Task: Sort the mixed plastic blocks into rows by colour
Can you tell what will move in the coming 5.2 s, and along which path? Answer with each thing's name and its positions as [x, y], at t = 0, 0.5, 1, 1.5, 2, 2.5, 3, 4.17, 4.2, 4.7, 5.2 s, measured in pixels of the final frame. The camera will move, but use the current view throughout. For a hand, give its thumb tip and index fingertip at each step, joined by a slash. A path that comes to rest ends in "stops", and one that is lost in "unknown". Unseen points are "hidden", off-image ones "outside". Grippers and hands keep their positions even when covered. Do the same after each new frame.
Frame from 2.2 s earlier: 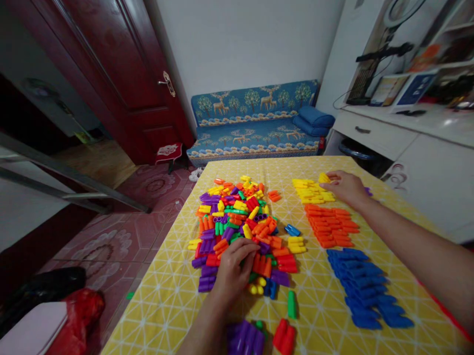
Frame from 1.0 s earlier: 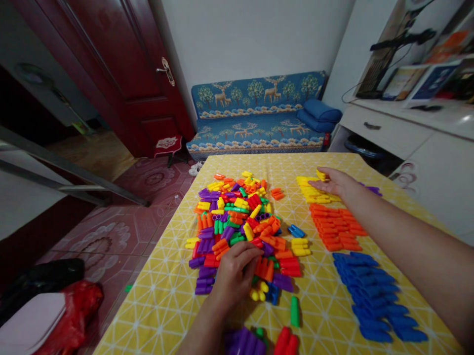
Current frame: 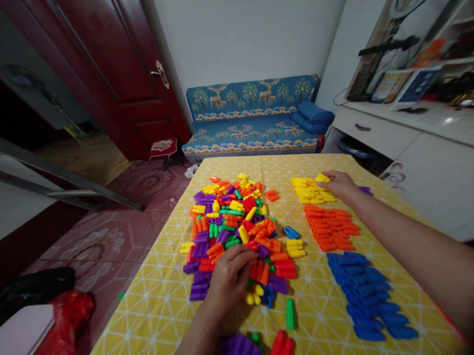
bunch of yellow blocks: [295, 248] [295, 248] [295, 248] [291, 247] [295, 247] [267, 273] [259, 267] [320, 192] [320, 192] [320, 195] hidden
left hand: [252, 262]/[261, 259] [253, 261]/[262, 259] [253, 261]/[262, 259] [252, 261]/[262, 258] [255, 264]/[260, 256] [259, 276]/[265, 258] [255, 270]/[260, 257] [251, 265]/[257, 251] stops
right hand: [315, 183]/[319, 175] [316, 191]/[313, 179] [316, 189]/[312, 179] [289, 249]/[272, 229] [290, 252]/[291, 236] [273, 266]/[264, 260] [261, 273]/[257, 254] [321, 197]/[318, 187] [321, 197]/[318, 187] [321, 198]/[318, 191] [272, 240]/[267, 225]

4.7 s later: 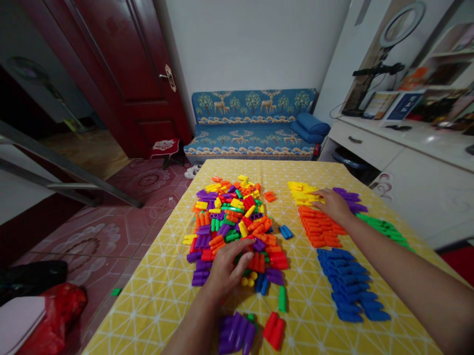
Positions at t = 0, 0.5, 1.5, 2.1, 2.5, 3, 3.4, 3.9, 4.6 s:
bunch of orange blocks: hidden [258, 228] [244, 239] [251, 239] [247, 247] [315, 201] [320, 208] [320, 212] hidden
left hand: [250, 253]/[256, 243] [250, 253]/[256, 250] [230, 241]/[238, 225] [243, 245]/[248, 238] [240, 245]/[245, 248] [244, 245]/[250, 245] [244, 245]/[249, 245] [244, 246]/[250, 246] [239, 242]/[238, 225]
right hand: [314, 201]/[312, 194] [269, 234]/[265, 220] [250, 245]/[250, 233] [253, 245]/[257, 233] [242, 255]/[245, 240] [311, 209]/[316, 198] [325, 214]/[320, 206] [328, 215]/[319, 208] [250, 247]/[241, 227]

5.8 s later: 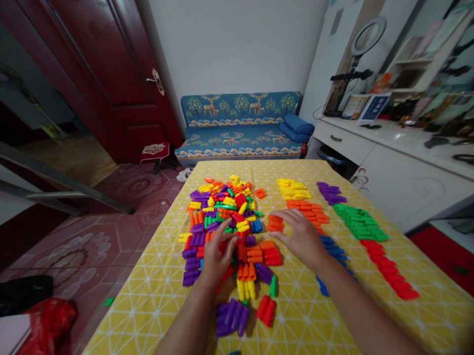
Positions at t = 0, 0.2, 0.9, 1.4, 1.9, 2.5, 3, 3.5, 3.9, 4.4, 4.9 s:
bunch of orange blocks: [276, 224] [316, 208] [313, 211] hidden hidden hidden hidden hidden hidden hidden hidden
bunch of orange blocks: [260, 249] [260, 249] [260, 249] [260, 249] [256, 247] [252, 246] [250, 238] [245, 240] [245, 241] [247, 245] [297, 222]
left hand: [235, 239]/[231, 220] [234, 237]/[230, 219] [230, 236]/[230, 220] [236, 237]/[238, 232] [243, 242]/[245, 236] [252, 253]/[252, 244] [244, 244]/[244, 234] [244, 245]/[240, 240] [249, 253]/[248, 250] [250, 256]/[246, 260] [238, 248]/[249, 248]
right hand: [272, 230]/[269, 215] [311, 213]/[309, 202] [307, 214]/[305, 206] [260, 244]/[262, 231] [267, 249]/[260, 235] [262, 244]/[254, 238] [264, 238]/[259, 236] [258, 245]/[256, 234] [252, 251]/[248, 238] [253, 253]/[245, 239] [297, 229]/[297, 216]

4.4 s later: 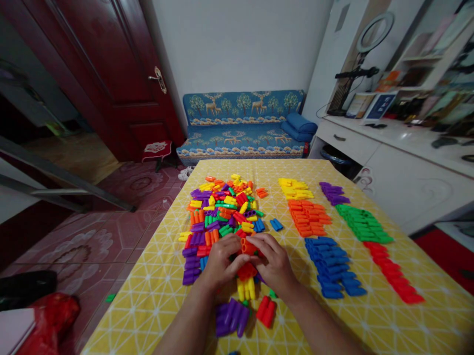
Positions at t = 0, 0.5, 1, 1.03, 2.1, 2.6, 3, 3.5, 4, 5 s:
bunch of orange blocks: [247, 246] [299, 223] [311, 226] [311, 226] [310, 226] hidden hidden hidden hidden hidden
red plastic block: hidden [265, 247] [265, 247] [265, 247] [265, 247] [265, 247] [264, 247] [262, 246] [239, 236] hidden
left hand: [251, 256]/[246, 260] [238, 248]/[249, 248] [236, 246]/[248, 247] [236, 246]/[248, 247] [237, 244]/[248, 247] [239, 244]/[247, 248] [236, 240]/[243, 243] [240, 242]/[244, 233] [235, 236]/[239, 228] [223, 230]/[226, 222]
right hand: [253, 253]/[246, 239] [299, 230]/[298, 216] [316, 230]/[308, 220] [316, 230]/[308, 220] [306, 227]/[299, 226] [295, 229]/[297, 231] [269, 251]/[260, 242] [259, 249]/[263, 245] [247, 250]/[240, 241] [245, 238]/[246, 231]

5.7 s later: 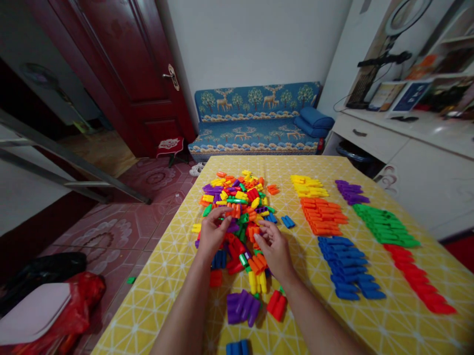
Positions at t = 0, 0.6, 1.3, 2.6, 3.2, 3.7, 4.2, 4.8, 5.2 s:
bunch of orange blocks: [253, 233] [258, 227] [255, 230] [338, 225] hidden hidden hidden hidden hidden
bunch of yellow blocks: hidden hidden hidden [197, 228] [197, 228] [197, 228] [197, 226] [252, 219] [248, 219]
left hand: [231, 216]/[232, 211] [250, 230]/[252, 231] [254, 232]/[253, 225] [250, 227]/[251, 223] [246, 225]/[249, 224] [225, 213]/[230, 210] [206, 225]/[201, 220] [248, 221]/[253, 217] [261, 207]/[254, 196]
right hand: [256, 233]/[257, 223] [265, 228]/[267, 220] [259, 232]/[257, 228] [338, 222]/[341, 222] [283, 228]/[283, 224] [273, 215]/[271, 209] [279, 214]/[271, 214] stops

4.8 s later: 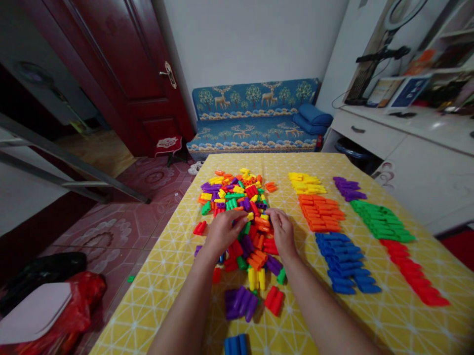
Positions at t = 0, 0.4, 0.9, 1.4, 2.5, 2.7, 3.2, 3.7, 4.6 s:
bunch of yellow blocks: [250, 216] [246, 216] [248, 214] [251, 212] [255, 217] [257, 216] [303, 178] [303, 177] [294, 177]
left hand: [246, 219]/[251, 214] [259, 205]/[252, 193] [254, 199]/[254, 198] [250, 214]/[248, 212] [253, 228]/[257, 232] [253, 228]/[258, 229] [252, 226]/[257, 225] stops
right hand: [274, 211]/[266, 213] [275, 211]/[267, 213] [274, 211]/[267, 213] [256, 223]/[259, 209] [259, 225]/[257, 212] [262, 223]/[258, 210] [304, 183]/[299, 174] [305, 179]/[298, 174] [290, 179]/[292, 177]

